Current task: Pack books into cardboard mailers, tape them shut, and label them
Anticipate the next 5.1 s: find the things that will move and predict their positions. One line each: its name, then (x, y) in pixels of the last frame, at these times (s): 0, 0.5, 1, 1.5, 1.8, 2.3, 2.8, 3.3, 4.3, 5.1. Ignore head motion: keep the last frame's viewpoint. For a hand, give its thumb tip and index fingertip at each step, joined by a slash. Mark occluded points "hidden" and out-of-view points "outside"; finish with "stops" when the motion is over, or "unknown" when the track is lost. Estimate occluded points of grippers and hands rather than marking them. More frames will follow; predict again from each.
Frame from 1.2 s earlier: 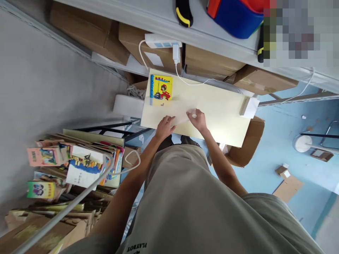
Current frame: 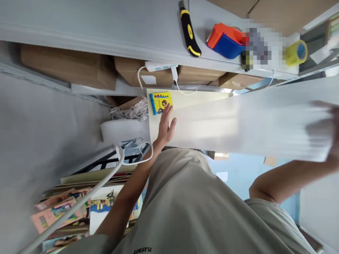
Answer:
yellow children's book with blue spine: (161, 103) (161, 103) (161, 103) (161, 103) (162, 104) (163, 102) (193, 111) (229, 119) (218, 121) (217, 122)
white foam wrap sheet: (238, 123) (203, 122) (201, 124) (195, 125) (199, 125) (199, 125) (199, 125) (199, 125) (189, 126) (191, 126)
left hand: (175, 119)/(172, 104) (186, 129)/(181, 116) (193, 134)/(190, 122) (186, 124)/(185, 119) (157, 114)/(154, 109) (156, 108)/(154, 105) (184, 115)/(180, 113) (226, 121)/(220, 121) (211, 124)/(211, 123) (210, 126)/(209, 124)

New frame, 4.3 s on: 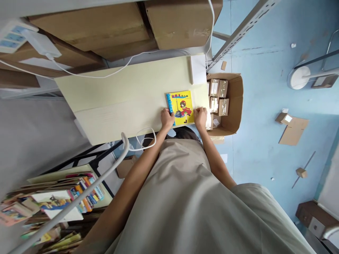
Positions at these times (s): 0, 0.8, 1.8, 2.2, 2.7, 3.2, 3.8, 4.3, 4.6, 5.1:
yellow children's book with blue spine: (180, 108) (177, 109) (177, 108) (180, 108) (162, 107) (159, 111) (159, 111) (144, 115) (134, 119) (132, 117)
white foam wrap sheet: (146, 119) (142, 119) (144, 117) (145, 117) (162, 108) (159, 111) (160, 111) (144, 114) (133, 119) (130, 118)
left hand: (172, 113)/(171, 112) (171, 116)/(168, 113) (172, 116)/(169, 113) (174, 117)/(174, 111) (166, 113)/(166, 115) (153, 113)/(150, 115) (151, 122)/(149, 113) (142, 119)/(141, 116) (121, 119)/(123, 121) (125, 122)/(125, 116)
right hand: (195, 110)/(196, 110) (193, 109)/(194, 112) (183, 110)/(187, 110) (186, 109)/(190, 108) (162, 119)/(164, 113) (172, 118)/(171, 114) (170, 116)/(172, 114) (144, 125)/(148, 123) (143, 118)/(145, 118) (139, 117)/(141, 115)

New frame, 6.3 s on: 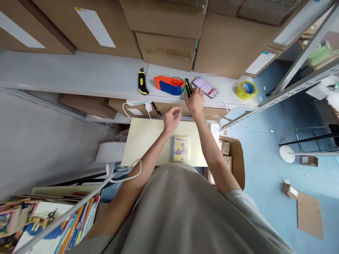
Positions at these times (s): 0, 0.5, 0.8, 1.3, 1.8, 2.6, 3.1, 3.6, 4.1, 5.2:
yellow children's book with blue spine: (181, 149) (181, 149) (181, 149) (181, 149) (181, 149) (181, 149) (181, 149) (181, 149) (180, 148) (163, 136)
white foam wrap sheet: (181, 149) (181, 149) (181, 148) (181, 148) (182, 148) (179, 149) (179, 149) (179, 149) (180, 149) (162, 136)
black and yellow utility knife: (189, 87) (188, 138) (176, 149) (172, 143) (171, 150) (180, 154) (192, 89) (193, 94) stops
left hand: (180, 112)/(182, 110) (165, 145)/(168, 144) (167, 143)/(169, 142) (169, 138)/(168, 140) (170, 138)/(169, 139) (169, 141)/(171, 141) (182, 105)/(185, 104) (171, 150)/(171, 148) (173, 150)/(172, 151) (154, 138)/(155, 138)
right hand: (188, 93)/(191, 91) (188, 142)/(191, 136) (176, 154)/(178, 148) (172, 147)/(173, 140) (172, 155)/(172, 148) (180, 160)/(183, 153) (193, 94)/(195, 91) (190, 140)/(191, 139) (186, 150)/(189, 150) (172, 137)/(177, 136)

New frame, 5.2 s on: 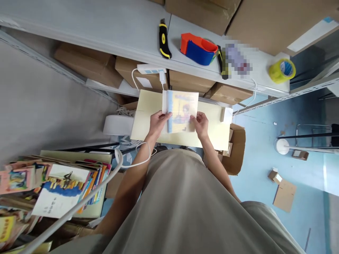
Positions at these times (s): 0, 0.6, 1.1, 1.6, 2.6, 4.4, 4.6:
yellow children's book with blue spine: (182, 111) (152, 106) (144, 107) (149, 105) stops
white foam wrap sheet: (181, 111) (152, 106) (145, 107) (149, 105) stops
small cardboard mailer box: hidden hidden hidden hidden outside (142, 168) (173, 138)
left hand: (173, 112)/(171, 113) (153, 122)/(156, 112) (138, 109)/(139, 107) unknown
right hand: (191, 114)/(194, 114) (148, 107)/(155, 112) (149, 104)/(154, 112) (156, 106)/(158, 108) (109, 155)/(112, 151) (180, 173)/(169, 165) (195, 139)/(191, 139)

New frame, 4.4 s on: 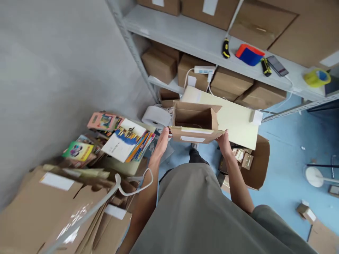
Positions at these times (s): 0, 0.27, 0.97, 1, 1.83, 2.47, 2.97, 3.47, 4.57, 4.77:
yellow children's book with blue spine: (192, 97) (192, 97) (192, 97) (192, 97) (192, 97) (191, 98) (197, 83) (243, 85) (223, 108) (226, 108)
white foam wrap sheet: (192, 97) (192, 97) (192, 97) (192, 97) (192, 97) (191, 98) (196, 82) (243, 85) (223, 108) (226, 108)
small cardboard mailer box: (196, 123) (215, 114) (226, 106) (227, 105) (227, 105) (227, 105) (228, 103) (233, 104) (227, 109) (226, 110)
right hand: (228, 129)/(212, 131) (234, 117)/(226, 122) (239, 111)/(237, 116) (242, 111)/(239, 116) (255, 104)/(248, 110) (252, 105)/(247, 110) (247, 93)/(242, 97) (248, 85)/(242, 89) (229, 111)/(226, 107) (243, 107)/(243, 102)

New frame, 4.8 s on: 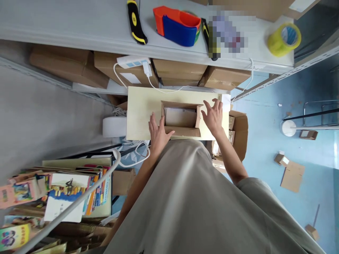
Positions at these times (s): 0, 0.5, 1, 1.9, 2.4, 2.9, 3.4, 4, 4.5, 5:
orange and blue tape dispenser: (177, 26) (177, 26) (177, 26) (175, 27) (178, 106) (180, 113) (179, 113) (180, 122) (187, 112) (184, 114)
left hand: (173, 130)/(166, 117) (176, 124)/(167, 110) (166, 116)/(169, 115) (169, 77)/(171, 71) (172, 120)/(172, 120) (170, 111)/(165, 99) (172, 115)/(172, 109) (170, 112)/(169, 116) (155, 109)/(154, 112) (160, 112)/(159, 116)
right hand: (201, 109)/(201, 100) (193, 109)/(193, 111) (198, 115)/(195, 115) (178, 47)/(181, 40) (173, 115)/(173, 112) (178, 121)/(183, 119) (182, 124)/(186, 118) (179, 127)/(187, 125) (185, 115)/(196, 116) (181, 116)/(191, 116)

